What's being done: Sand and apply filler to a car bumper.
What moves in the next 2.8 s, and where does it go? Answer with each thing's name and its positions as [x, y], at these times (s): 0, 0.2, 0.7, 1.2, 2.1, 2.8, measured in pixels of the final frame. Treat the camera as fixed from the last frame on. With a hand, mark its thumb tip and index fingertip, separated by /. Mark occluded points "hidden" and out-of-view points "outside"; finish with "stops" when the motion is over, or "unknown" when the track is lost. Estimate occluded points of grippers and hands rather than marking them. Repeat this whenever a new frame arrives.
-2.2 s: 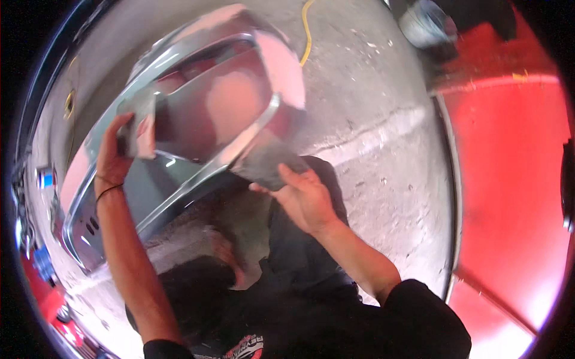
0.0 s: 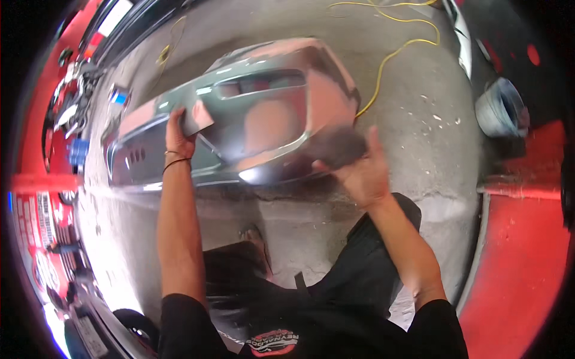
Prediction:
metal filler spreader with pink putty: [196, 118] [228, 171] [255, 220] [282, 196] hidden hidden
gray metal filler spreader: [340, 148] [349, 152] [289, 229] [298, 223] [342, 121] [297, 101]
left hand: [174, 113]/[181, 110] [215, 159]/[219, 154] [254, 223]/[249, 209] [275, 193]/[286, 183] [172, 106]/[179, 100] [169, 108]/[181, 103]
right hand: [359, 132]/[326, 126] [377, 138]/[349, 132] [292, 262]/[278, 250] [310, 249]/[293, 233] [346, 115]/[337, 111] [312, 115]/[293, 110]

